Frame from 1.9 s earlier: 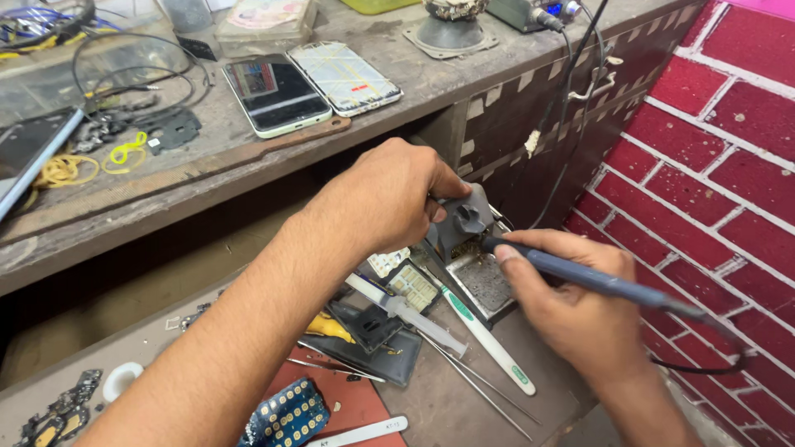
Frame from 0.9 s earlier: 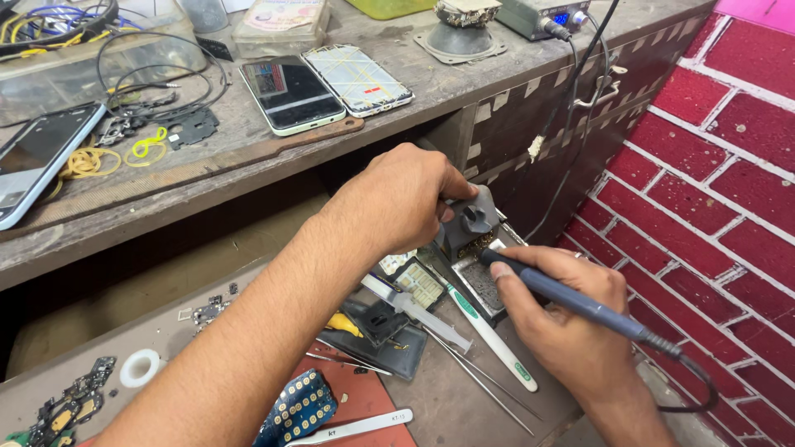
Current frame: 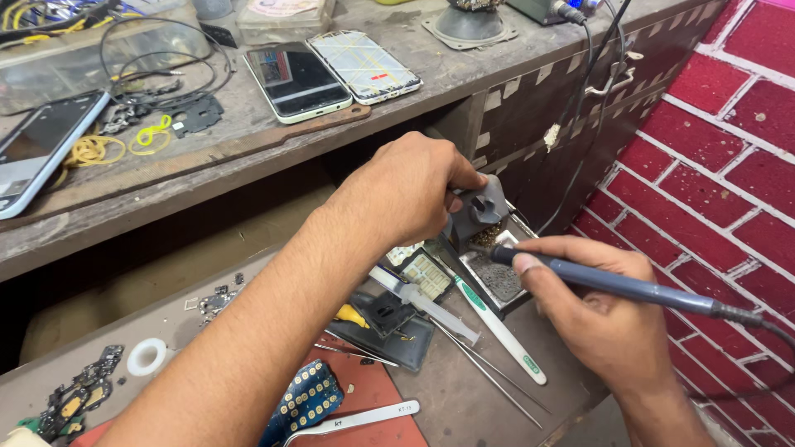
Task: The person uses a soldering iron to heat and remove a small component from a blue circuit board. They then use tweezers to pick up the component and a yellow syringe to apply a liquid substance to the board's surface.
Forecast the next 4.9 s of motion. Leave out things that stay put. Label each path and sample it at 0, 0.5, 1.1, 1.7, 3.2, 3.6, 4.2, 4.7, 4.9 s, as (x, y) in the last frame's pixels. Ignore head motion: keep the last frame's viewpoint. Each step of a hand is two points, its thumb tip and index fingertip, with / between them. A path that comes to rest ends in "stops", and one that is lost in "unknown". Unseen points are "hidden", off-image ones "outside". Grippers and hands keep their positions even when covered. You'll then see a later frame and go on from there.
blue-handled soldering iron: (584, 276) (584, 281) (580, 284) (651, 295) (475, 382) (515, 361) (531, 343) (518, 356) (518, 357)
blue circuit board: (304, 400) (304, 400) (304, 400) (304, 400) (322, 401) (229, 442) (238, 440) stops
flat silver curved tweezers: (355, 420) (355, 420) (355, 420) (355, 420) (355, 420) (371, 442) (308, 414) (273, 403) (285, 395)
left hand: (450, 205)/(482, 185) (451, 208)/(485, 187) (451, 208)/(485, 186) (448, 205)/(486, 187) outside outside/(319, 430) outside/(256, 419) outside/(235, 422) outside/(244, 415)
right hand: (522, 262)/(515, 252) (522, 257)/(526, 245) (525, 258)/(524, 249) (635, 270)/(610, 279) (467, 373)/(450, 343) (537, 364)/(510, 329) (548, 345)/(521, 320) (541, 359)/(515, 327) (536, 353)/(514, 324)

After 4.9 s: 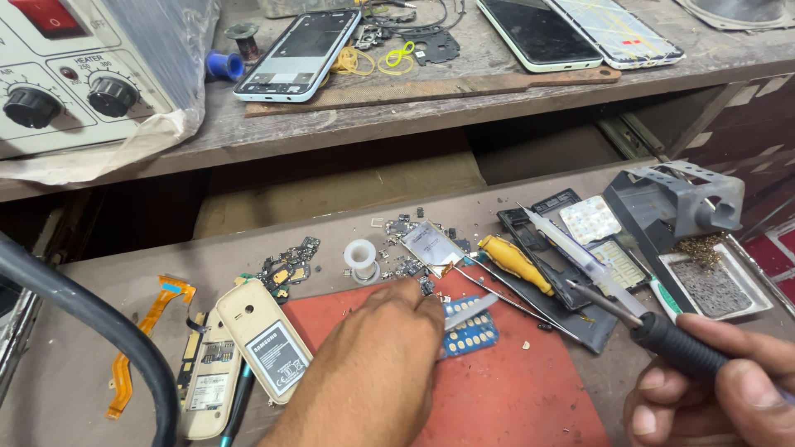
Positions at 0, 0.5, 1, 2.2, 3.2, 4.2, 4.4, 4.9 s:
blue-handled soldering iron: (708, 363) (633, 361) (572, 363) (493, 384) (479, 390) stops
flat silver curved tweezers: (455, 319) (350, 283) (330, 349) (337, 362) (337, 368) stops
left hand: (408, 351)/(423, 322) (354, 313)/(351, 310) (349, 353)/(354, 330) (343, 366)/(355, 349) (347, 368)/(357, 354) (349, 368)/(357, 362) stops
right hand: (748, 364)/(704, 329) (642, 358)/(608, 326) (555, 352)/(543, 329) (465, 384)/(467, 350) (457, 392)/(455, 362) (450, 386)/(457, 358) stops

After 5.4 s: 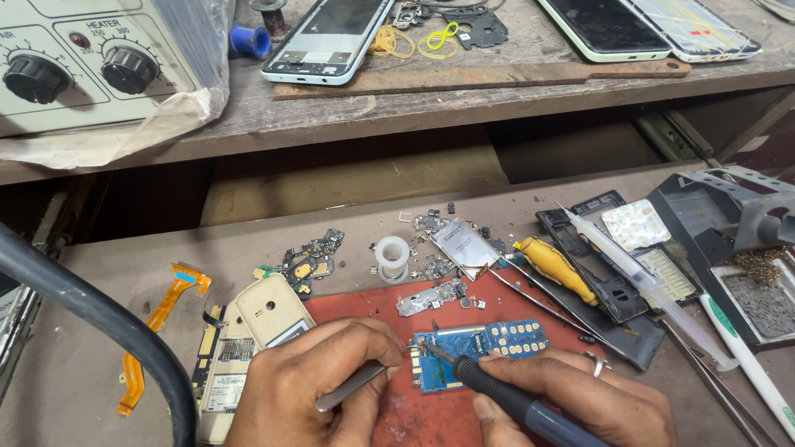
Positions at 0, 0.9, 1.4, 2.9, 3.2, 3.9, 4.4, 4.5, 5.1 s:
flat silver curved tweezers: (363, 376) (360, 376) (361, 375) (356, 362) (444, 306) (464, 234) (467, 230) (473, 230) (362, 325)
tiny board component: (420, 343) (420, 343) (420, 345) (416, 324) hidden hidden hidden hidden hidden
left hand: (378, 374)/(385, 369) (380, 372)/(382, 367) (378, 373)/(382, 369) (371, 361)/(377, 344) (424, 316)/(439, 291) (471, 270)/(452, 255) (476, 261)/(455, 244) (484, 253)/(465, 236) (376, 350)/(383, 345)

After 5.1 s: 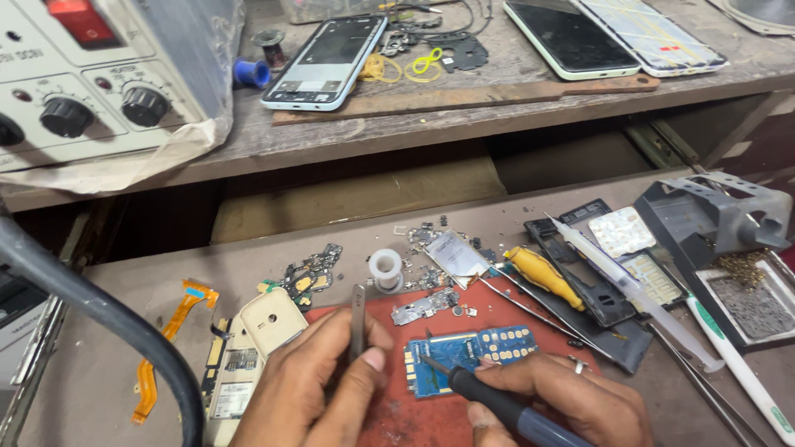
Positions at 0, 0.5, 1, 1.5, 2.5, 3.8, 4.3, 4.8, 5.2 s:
blue-handled soldering iron: (508, 411) (516, 410) (515, 410) (522, 415) (551, 408) (518, 399) stops
blue circuit board: (470, 360) (470, 360) (472, 360) (470, 342) (475, 339) stops
flat silver curved tweezers: (358, 333) (389, 329) (411, 305) stops
left hand: (371, 357)/(378, 352) (364, 370)/(369, 333) (416, 389)/(412, 329) (441, 425)/(410, 358) (411, 400)/(415, 338) (408, 399)/(416, 331) stops
right hand: (484, 407)/(486, 384) (491, 401)/(497, 379) (490, 401)/(496, 379) (492, 401)/(501, 384) (524, 401)/(533, 375) (490, 393)/(492, 363) (492, 389)/(490, 364) (491, 397)/(490, 368) (492, 394)/(494, 371)

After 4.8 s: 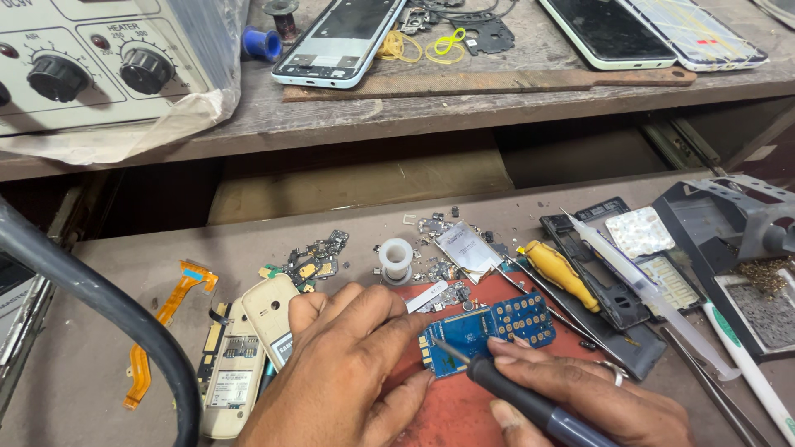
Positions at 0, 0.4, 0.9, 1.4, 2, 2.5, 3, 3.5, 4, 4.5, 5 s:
right hand: (505, 398)/(505, 368) (506, 395)/(509, 371) (506, 398)/(503, 373) (507, 401)/(506, 374) (506, 399)/(507, 371) (505, 396)/(506, 365) (507, 400)/(510, 373) (508, 407)/(507, 370) (507, 402)/(510, 373) (508, 405)/(512, 373) (514, 395)/(517, 355)

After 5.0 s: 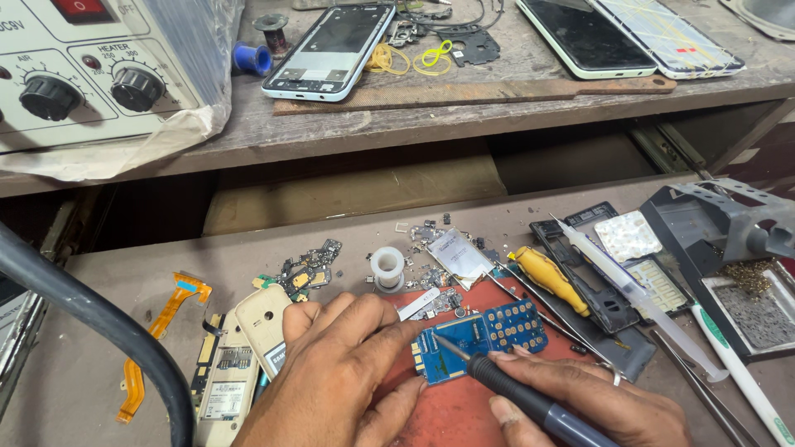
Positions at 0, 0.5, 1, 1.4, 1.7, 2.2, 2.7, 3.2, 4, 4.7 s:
blue-handled soldering iron: (535, 404) (536, 405) (540, 412) (545, 412) (649, 393) (683, 386) (710, 395) (691, 397) (687, 400) (599, 404)
blue circuit board: (479, 341) (480, 343) (480, 341) (480, 343) (480, 343) (486, 351) (501, 381) (485, 396) (502, 410) (489, 398)
left hand: (412, 399)/(419, 329) (412, 398)/(416, 332) (409, 398)/(416, 327) (413, 398)/(417, 331) (410, 398)/(417, 328) (412, 396)/(422, 341) (422, 383)/(425, 375) (404, 395)/(428, 350) (470, 426)/(505, 385) (436, 383)/(447, 351)
right hand: (506, 399)/(508, 359) (503, 401)/(508, 366) (512, 404)/(514, 373) (518, 406)/(520, 373) (607, 379)/(616, 346) (649, 376)/(650, 344) (669, 378)/(674, 343) (655, 388)/(651, 354) (646, 386)/(647, 348) (564, 400)/(560, 362)

